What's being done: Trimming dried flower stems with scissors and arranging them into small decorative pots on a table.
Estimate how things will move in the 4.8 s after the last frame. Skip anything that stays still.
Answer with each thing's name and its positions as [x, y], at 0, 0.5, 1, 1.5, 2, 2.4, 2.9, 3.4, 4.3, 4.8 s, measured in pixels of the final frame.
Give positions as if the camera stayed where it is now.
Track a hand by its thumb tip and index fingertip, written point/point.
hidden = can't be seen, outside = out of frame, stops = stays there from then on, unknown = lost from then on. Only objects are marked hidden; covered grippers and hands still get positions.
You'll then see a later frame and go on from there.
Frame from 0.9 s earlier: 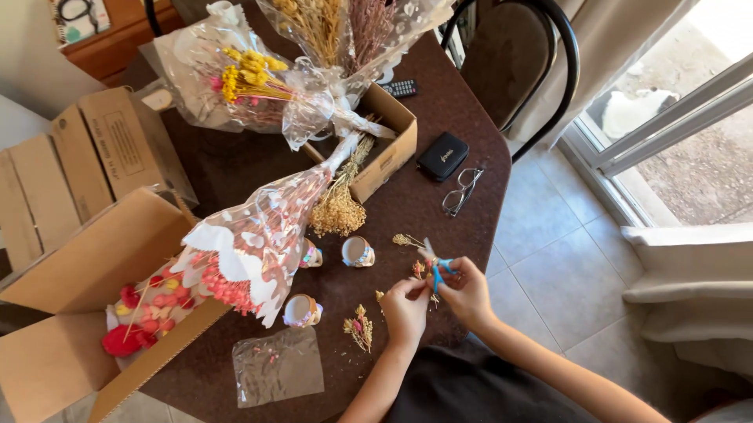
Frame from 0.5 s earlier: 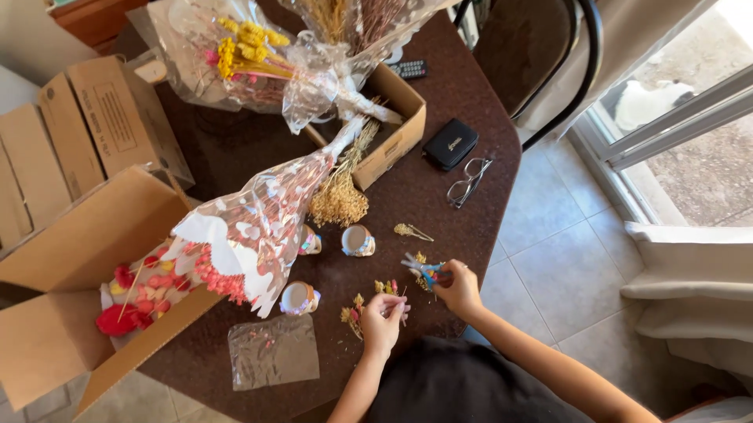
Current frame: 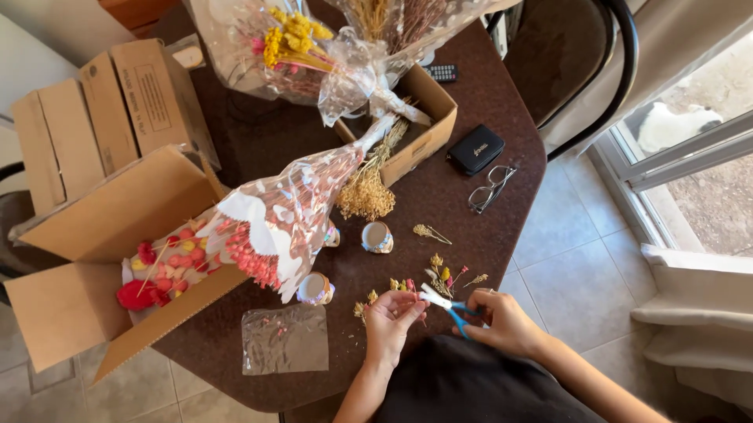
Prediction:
blue-handled scissors: [451, 307] [442, 293] [415, 294] [426, 255] [395, 293] [406, 287] [375, 308] [374, 311] [435, 230] [435, 230]
small pink dried flower sprig: [419, 301] [411, 318] [374, 305] [383, 319] hidden hidden hidden hidden hidden hidden
left hand: [424, 303]/[416, 298] [404, 311]/[404, 304] [378, 310]/[372, 295] [383, 315]/[367, 322] [405, 319]/[409, 314] [376, 323]/[371, 321] [386, 319]/[381, 315] [384, 333]/[382, 320] [366, 323]/[358, 311] [378, 315]/[371, 296]
right hand: [455, 329]/[478, 320] [434, 308]/[439, 307] [412, 311]/[422, 303] [422, 270]/[428, 269] [398, 300]/[409, 295] [409, 304]/[417, 291] [386, 316]/[395, 306] [386, 316]/[394, 311] [415, 281]/[408, 281] [401, 245]/[402, 235]

